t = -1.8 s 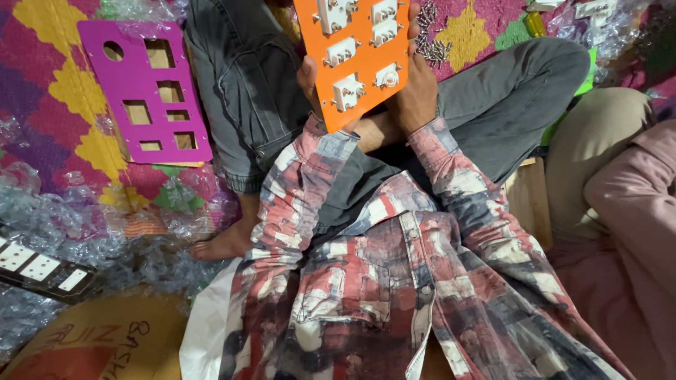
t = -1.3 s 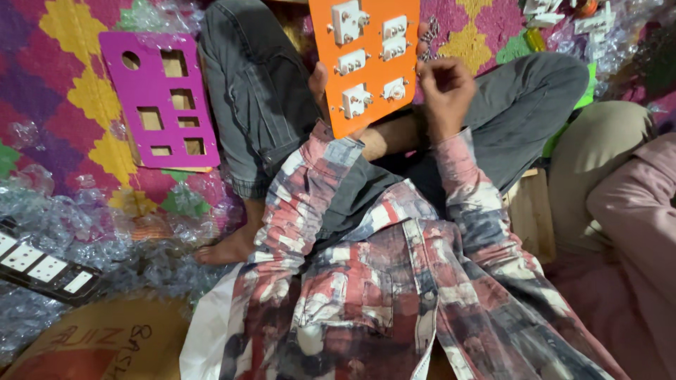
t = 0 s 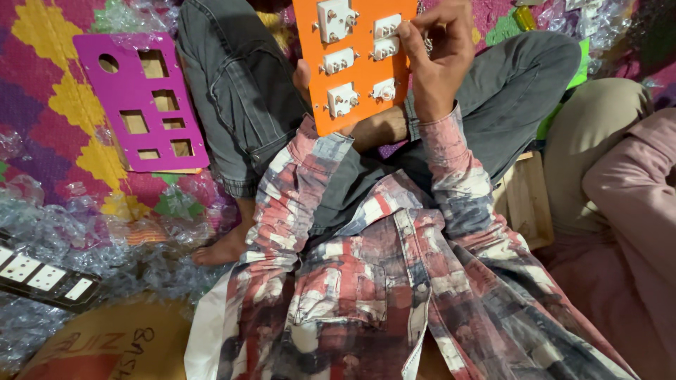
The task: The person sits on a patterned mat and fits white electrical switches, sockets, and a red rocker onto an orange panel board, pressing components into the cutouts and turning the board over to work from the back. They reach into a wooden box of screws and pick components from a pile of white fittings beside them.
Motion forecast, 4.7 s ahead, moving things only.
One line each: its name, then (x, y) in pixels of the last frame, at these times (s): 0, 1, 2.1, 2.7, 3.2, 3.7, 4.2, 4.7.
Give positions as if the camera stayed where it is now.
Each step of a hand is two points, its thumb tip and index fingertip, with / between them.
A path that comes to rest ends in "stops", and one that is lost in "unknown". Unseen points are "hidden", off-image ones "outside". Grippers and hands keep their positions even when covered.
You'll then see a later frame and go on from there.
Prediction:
orange panel board: (355, 42) (351, 42) (432, 58) (406, 47) (413, 47) (418, 45) (415, 53) (419, 53)
left hand: (309, 74)/(368, 16) (313, 79)/(364, 17) (406, 63)/(404, 50) (371, 51)/(379, 54) (391, 62)/(395, 52) (397, 66)/(399, 55) (400, 72)/(399, 62) (404, 71)/(403, 63)
right hand: (402, 23)/(417, 16) (397, 44)/(423, 23) (493, 54)/(471, 34) (394, 74)/(380, 66) (370, 91)/(365, 79) (455, 49)/(456, 36) (456, 74)/(457, 71) (420, 74)/(423, 69)

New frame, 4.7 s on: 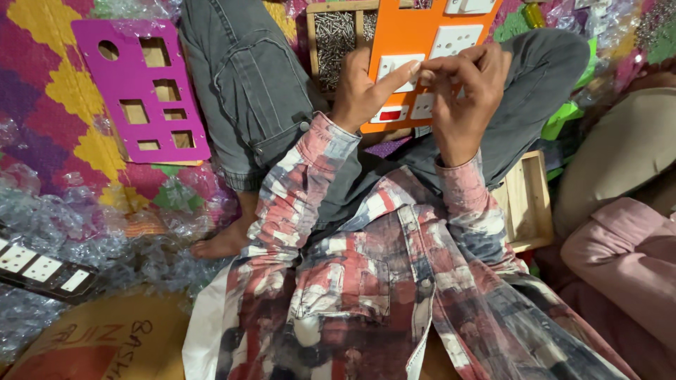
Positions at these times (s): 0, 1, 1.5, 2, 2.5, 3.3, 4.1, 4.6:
orange panel board: (427, 47) (429, 45) (428, 48) (426, 48) (427, 47) (439, 54) (441, 78) (437, 84)
left hand: (411, 66)/(410, 58) (415, 66)/(413, 46) (413, 65)/(412, 47) (413, 66)/(410, 45) (415, 70)/(410, 52) (417, 83)/(380, 20) (384, 128)/(437, 89) (410, 112)/(431, 95)
right hand: (427, 69)/(431, 64) (416, 70)/(458, 18) (417, 69)/(458, 16) (419, 71)/(461, 17) (416, 65)/(452, 22) (502, 64)/(472, 65) (519, 79)/(492, 87) (512, 87)/(487, 93)

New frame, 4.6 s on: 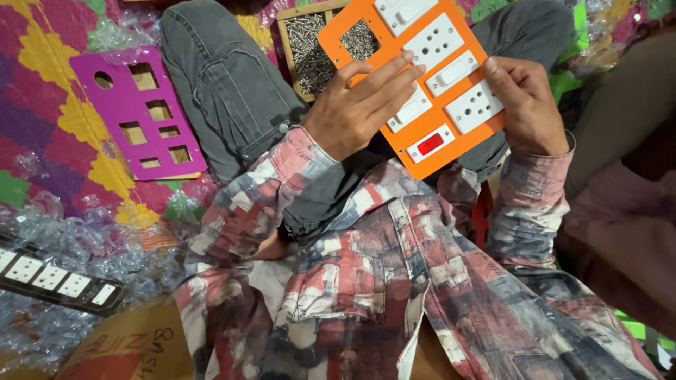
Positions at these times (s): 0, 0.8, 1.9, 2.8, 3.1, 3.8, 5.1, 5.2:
orange panel board: (414, 72) (404, 80) (321, 66) (326, 62) (341, 60) (351, 58) stops
left hand: (389, 102)/(407, 83) (383, 93)/(391, 88) (328, 71)/(313, 59) (329, 63)/(321, 52) (333, 70)/(334, 57) (337, 82)/(344, 66) stops
right hand: (492, 64)/(469, 74) (490, 36)/(459, 52) (375, 65)/(374, 50) (373, 50)/(376, 45) (379, 46)/(382, 38) (351, 61)/(351, 50) (363, 55)/(369, 51) (365, 57)/(370, 53)

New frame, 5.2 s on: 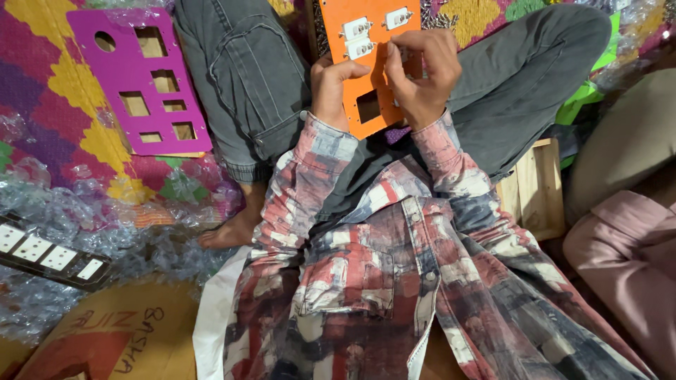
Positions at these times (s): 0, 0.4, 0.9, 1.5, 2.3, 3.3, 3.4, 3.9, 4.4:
orange panel board: (375, 44) (373, 45) (373, 45) (374, 47) (375, 38) (388, 34) (392, 32) (394, 30) (384, 42)
left hand: (359, 69)/(365, 49) (357, 69)/(364, 48) (356, 70)/(365, 51) (357, 71)/(364, 49) (360, 72)/(364, 49) (370, 55)/(377, 49) (371, 53)/(378, 50) (374, 52)/(379, 45) (364, 68)/(372, 48)
right hand: (392, 46)/(398, 43) (386, 52)/(389, 48) (378, 51)/(380, 41) (376, 50)/(381, 41) (377, 52)/(384, 45) (386, 48)/(390, 35) (385, 46)/(390, 33) (388, 43)/(391, 33) (385, 54)/(386, 43)

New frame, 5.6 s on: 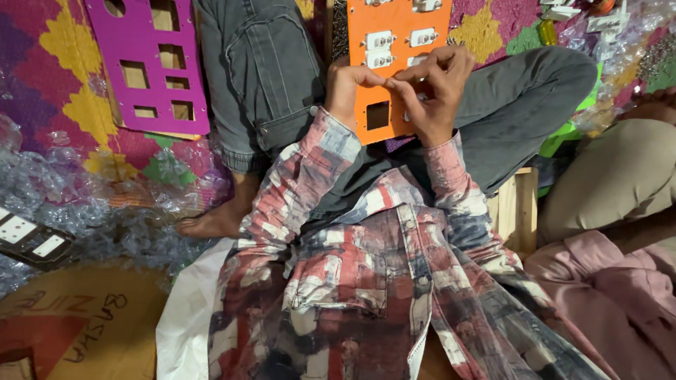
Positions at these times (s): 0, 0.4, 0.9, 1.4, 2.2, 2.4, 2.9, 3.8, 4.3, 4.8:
left hand: (371, 76)/(380, 80) (374, 76)/(381, 79) (373, 78)/(383, 73) (373, 80)/(386, 65) (376, 81)/(387, 70) stops
right hand: (388, 79)/(404, 71) (389, 78)/(407, 64) (389, 77)/(407, 64) (390, 77)/(402, 59) (400, 70)/(404, 62) (399, 70)/(405, 62) (398, 72)/(409, 63) (401, 70)/(405, 63) (404, 75)/(405, 63) (394, 74)/(411, 73)

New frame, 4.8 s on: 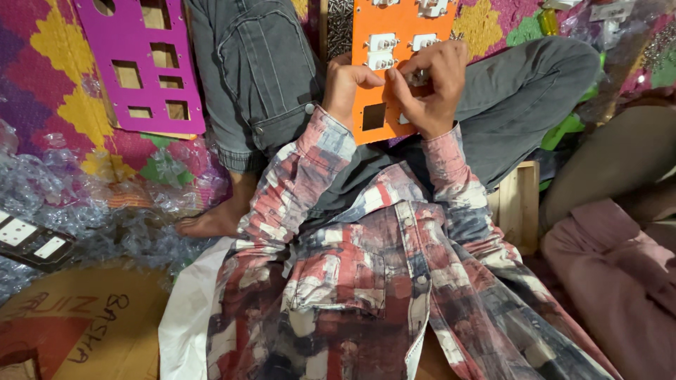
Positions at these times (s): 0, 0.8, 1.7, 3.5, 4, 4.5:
orange panel board: (400, 54) (402, 54) (408, 53) (402, 104) (401, 103) (392, 105)
white electrical fitting: hidden hidden hidden hidden (483, 30) (452, 84)
left hand: (372, 77)/(384, 66) (372, 77)/(383, 68) (374, 62)/(383, 47) (422, 86)/(410, 57) (424, 88)/(408, 66) (410, 103)/(406, 56)
right hand: (392, 68)/(408, 67) (390, 71)/(409, 65) (417, 109)/(425, 97) unknown

